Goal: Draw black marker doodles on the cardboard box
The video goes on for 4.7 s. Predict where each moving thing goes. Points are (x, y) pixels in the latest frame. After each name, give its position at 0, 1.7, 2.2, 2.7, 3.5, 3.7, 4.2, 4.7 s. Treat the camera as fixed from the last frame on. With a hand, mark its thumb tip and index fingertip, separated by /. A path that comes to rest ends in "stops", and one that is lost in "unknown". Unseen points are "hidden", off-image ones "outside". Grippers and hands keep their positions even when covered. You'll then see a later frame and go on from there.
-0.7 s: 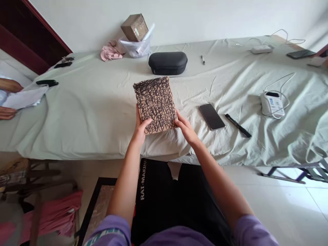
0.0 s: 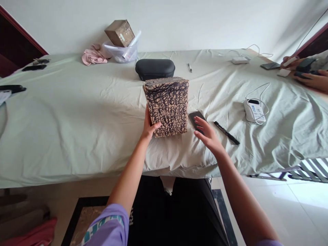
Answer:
doodled cardboard box: (168, 107) (164, 105) (163, 113) (162, 109) (172, 96) (178, 97) (158, 92) (173, 106)
left hand: (160, 124)/(150, 103) (145, 117)/(139, 104) (149, 116)/(144, 110) (150, 115)/(145, 110) (167, 116)/(153, 89) (169, 124)/(160, 102) (145, 109)/(123, 93) (146, 99)/(147, 99)
right hand: (194, 131)/(195, 117) (178, 127)/(183, 107) (172, 136)/(184, 106) (197, 112)/(189, 104) unknown

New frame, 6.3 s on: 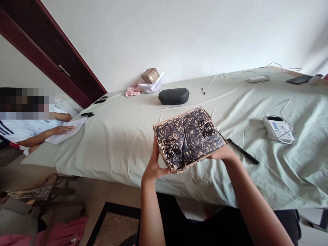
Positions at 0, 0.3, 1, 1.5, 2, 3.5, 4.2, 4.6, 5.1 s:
doodled cardboard box: (189, 139) (175, 137) (174, 147) (173, 152) (172, 146) (175, 147) (181, 147) stops
black marker: (243, 151) (243, 151) (243, 151) (243, 151) (240, 139) (267, 112) (218, 168) (223, 166) (263, 146)
left hand: (174, 172)/(157, 137) (169, 169)/(165, 147) (168, 161)/(158, 155) (168, 154)/(142, 138) (175, 150)/(146, 135) (186, 151)/(157, 133) (201, 148)/(175, 133) (202, 149)/(175, 133) (195, 153)/(173, 134)

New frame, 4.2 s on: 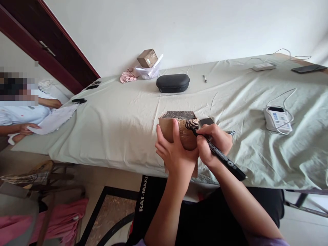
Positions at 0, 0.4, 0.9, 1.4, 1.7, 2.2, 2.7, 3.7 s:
black marker: (220, 156) (225, 154) (267, 135) (246, 128) (222, 136) (230, 149) (231, 149) (229, 138)
left hand: (201, 136)/(173, 120) (201, 138)/(173, 120) (194, 142)/(171, 121) stops
right hand: (200, 135)/(198, 138) (204, 135)/(201, 138) (246, 118)/(248, 122) (257, 129)/(240, 123) (221, 137)/(222, 138) (228, 146)/(229, 144) (230, 145)/(232, 145) (227, 130)/(231, 129)

